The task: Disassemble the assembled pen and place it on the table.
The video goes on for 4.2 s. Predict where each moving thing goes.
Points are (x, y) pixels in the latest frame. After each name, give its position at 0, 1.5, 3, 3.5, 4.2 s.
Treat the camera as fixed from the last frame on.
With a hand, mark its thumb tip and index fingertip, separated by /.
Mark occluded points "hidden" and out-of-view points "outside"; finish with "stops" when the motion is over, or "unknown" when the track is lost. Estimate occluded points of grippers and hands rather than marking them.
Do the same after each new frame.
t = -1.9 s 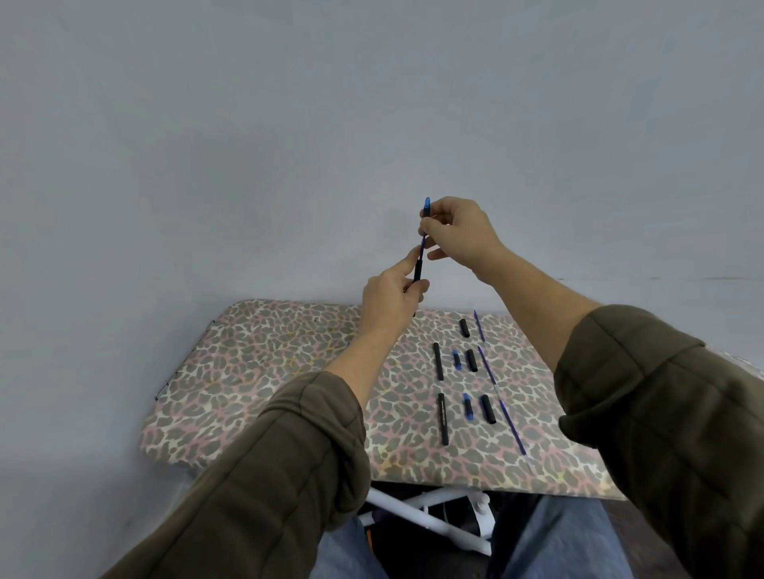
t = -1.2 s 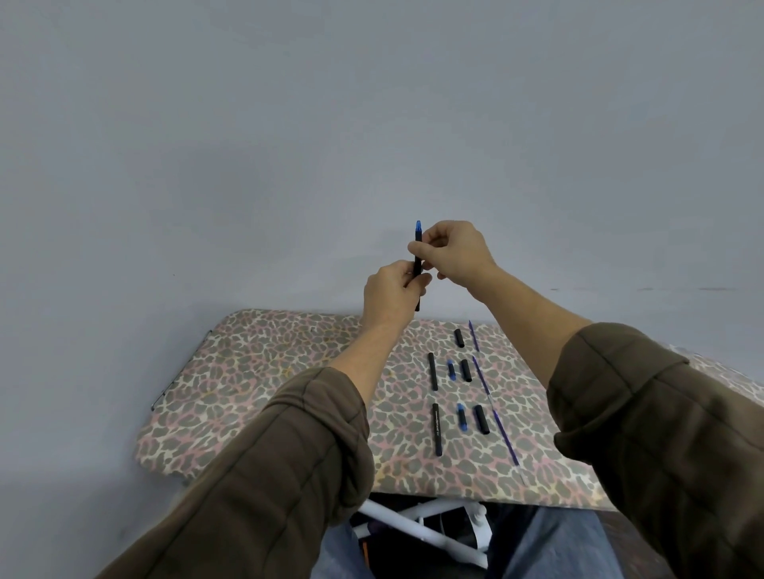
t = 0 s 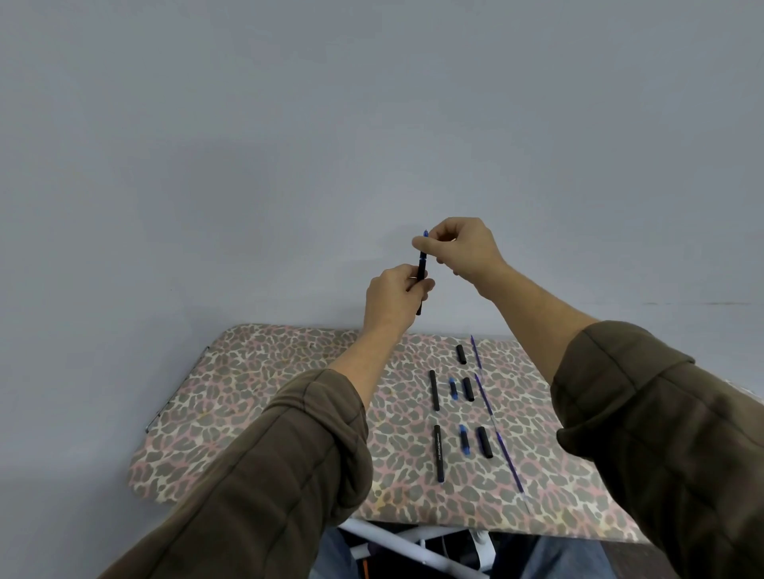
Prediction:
blue-tipped pen grip section: (424, 245) (426, 242) (434, 245) (435, 247) (417, 264)
left hand: (429, 281)/(427, 279) (430, 278)/(428, 275) (439, 280)/(438, 277) (438, 282)/(438, 279) (422, 297)/(420, 290)
right hand: (418, 239)/(428, 248) (418, 241)/(430, 248) (432, 238)/(432, 244) (432, 240)/(435, 248) (464, 313)/(456, 316)

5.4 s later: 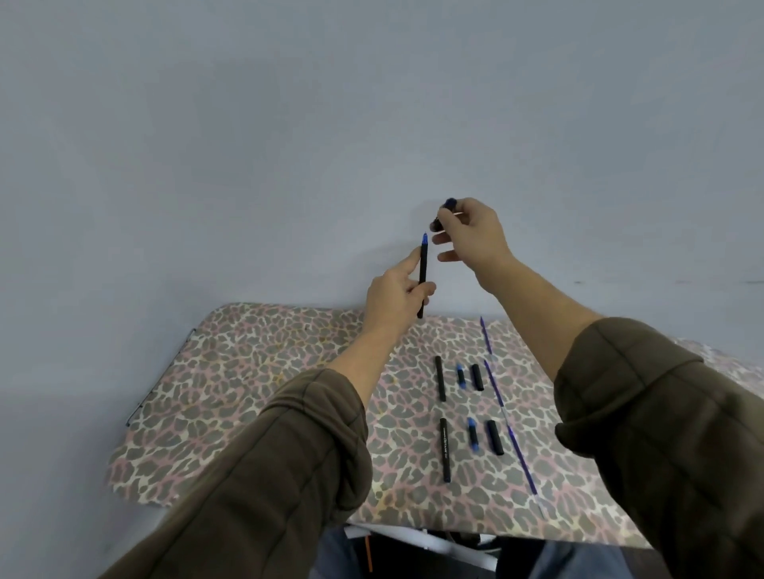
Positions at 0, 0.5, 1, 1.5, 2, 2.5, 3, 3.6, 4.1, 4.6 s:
black pen barrel: (423, 282) (434, 280) (433, 277) (432, 272) (433, 269) (425, 274) (418, 317) (411, 340) stops
blue-tipped pen grip section: (424, 246) (439, 240) hidden hidden hidden hidden hidden hidden hidden hidden
black pen cap: (444, 214) (446, 206) (437, 227) (431, 218) (433, 218) (425, 226) (417, 282) (409, 315) stops
left hand: (430, 283)/(418, 243) (441, 282)/(434, 239) (440, 278)/(444, 280) (425, 273)/(441, 275) (425, 273)/(441, 280) (417, 279)/(433, 280) (386, 303)/(392, 317) (370, 310)/(382, 318) (381, 306)/(390, 317) (389, 313)/(396, 326)
right hand: (445, 212)/(441, 216) (445, 205)/(442, 204) (435, 229)/(434, 233) (423, 258)/(430, 192) (436, 255)/(428, 197) (426, 262)/(430, 254) (424, 305)/(429, 306) (415, 315)/(422, 322) (445, 330)/(448, 332) (449, 353)/(450, 351)

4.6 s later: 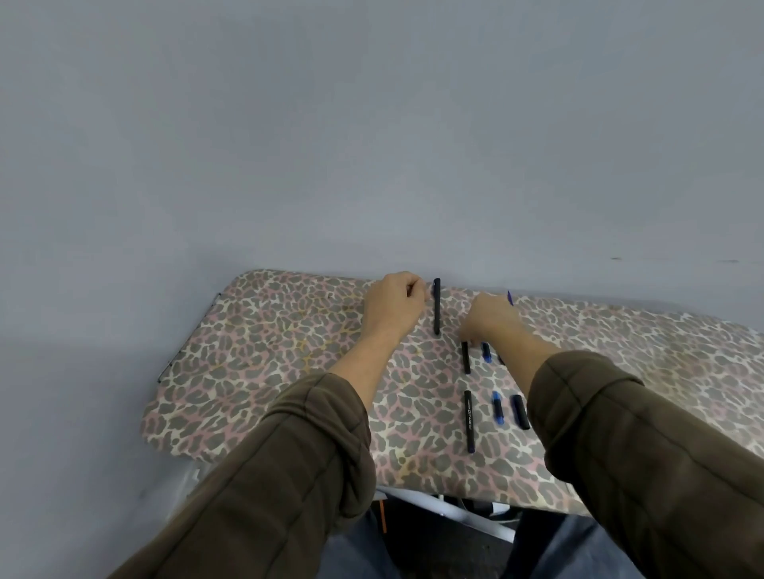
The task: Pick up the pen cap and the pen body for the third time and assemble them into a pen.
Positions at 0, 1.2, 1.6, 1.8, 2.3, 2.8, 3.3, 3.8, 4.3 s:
black pen barrel: (464, 351) (360, 242) (343, 245) (342, 249) (345, 257) (387, 256) (443, 255) (452, 256) (454, 255)
blue ink refill: hidden (369, 347) (369, 347) (369, 347) (369, 352) (417, 295) (479, 169) (486, 172) (461, 216)
left hand: (416, 283)/(423, 297) (366, 246)/(366, 247) (349, 248)/(348, 248) (347, 253)/(347, 250) (352, 261)/(352, 260) (393, 259)/(390, 258) (447, 260)/(440, 219) (453, 258)/(449, 216) (455, 256)/(453, 233)
right hand: (475, 328)/(477, 326) (398, 251)/(398, 262) (386, 318)/(389, 324) (386, 332)/(390, 337) (376, 345)/(378, 347) (420, 293)/(423, 292) (486, 173)/(477, 172) (492, 173)/(483, 172) (465, 199)/(460, 211)

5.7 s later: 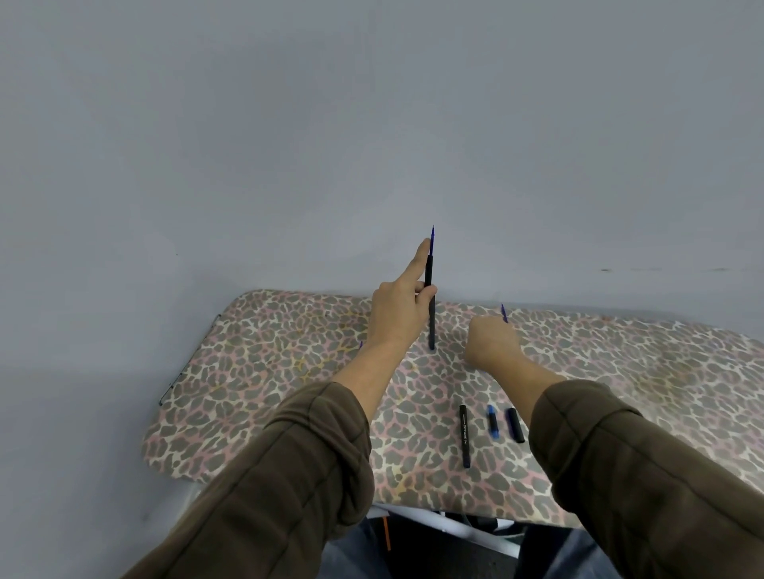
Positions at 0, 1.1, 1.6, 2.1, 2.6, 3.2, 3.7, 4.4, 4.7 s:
black pen barrel: (427, 282) (433, 285) (433, 277) (442, 281) (446, 284) stops
blue-tipped pen grip section: hidden (443, 211) (436, 230) (447, 234) (451, 238) stops
left hand: (431, 287)/(423, 239) (436, 288)/(431, 238) (437, 278)/(432, 257) (445, 280)/(443, 275) (450, 284)/(447, 274) stops
right hand: (479, 343)/(477, 346) (446, 206)/(442, 199) (438, 230)/(433, 219) (440, 243)/(449, 234) (452, 244)/(450, 247) (465, 238)/(455, 235) (459, 237)/(452, 232) (457, 240)/(459, 239) (458, 242)/(454, 239)

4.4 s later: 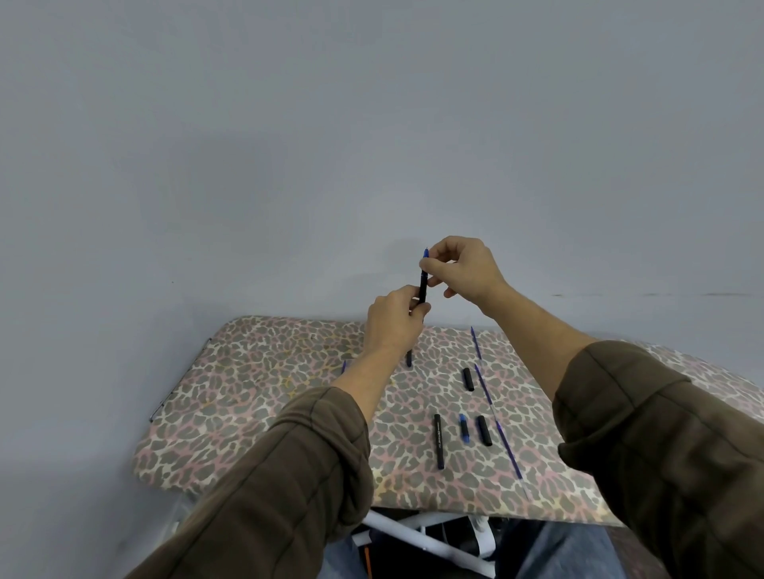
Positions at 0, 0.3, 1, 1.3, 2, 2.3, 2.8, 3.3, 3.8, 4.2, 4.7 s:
left hand: (425, 303)/(422, 295) (425, 303)/(422, 296) (428, 305)/(424, 297) (428, 305)/(424, 297) (430, 305)/(428, 298) (432, 306)/(430, 297) (432, 306)/(431, 298) (434, 307)/(433, 298) stops
right hand: (426, 264)/(428, 263) (427, 265)/(424, 263) (430, 265)/(426, 262) (426, 264)/(428, 263) (432, 264)/(431, 265) (433, 263)/(433, 266) (439, 264)/(430, 260) stops

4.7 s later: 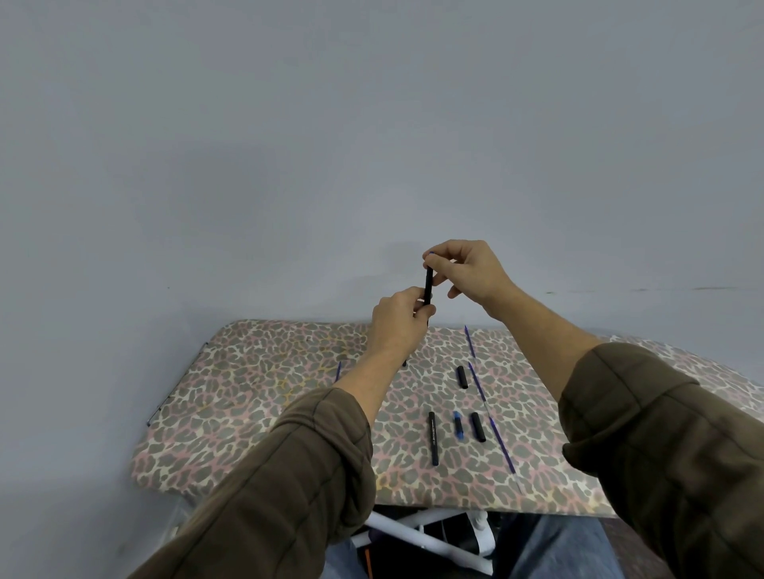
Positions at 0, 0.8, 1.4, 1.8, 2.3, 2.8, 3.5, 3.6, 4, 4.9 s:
black pen barrel: (426, 301) (425, 302) (423, 304) (420, 310) (420, 318) (422, 318) (430, 312) (431, 312) (428, 309) (422, 305)
blue-tipped pen grip section: (430, 265) (429, 267) (426, 271) (423, 279) (421, 288) (426, 288) (435, 281) (436, 281) hidden hidden
black pen cap: (461, 377) (461, 377) (461, 377) (461, 377) (459, 376) (434, 278) (446, 253) (447, 251) (432, 267) (423, 269)
left hand: (430, 307)/(429, 300) (429, 308)/(427, 301) (428, 311)/(425, 303) (424, 318)/(420, 304) (426, 325)/(412, 286) (426, 328)/(419, 286) (433, 322)/(427, 279) (434, 322)/(428, 279) (431, 320)/(424, 297) (416, 319)/(423, 325)
right hand: (431, 260)/(427, 262) (429, 265)/(427, 267) (433, 249)/(433, 264) (468, 346)/(466, 352) (461, 368)/(464, 364) (437, 274)/(437, 274) (448, 245)/(448, 244) (449, 243)/(449, 243) (435, 259)/(433, 257) (422, 294)/(422, 252)

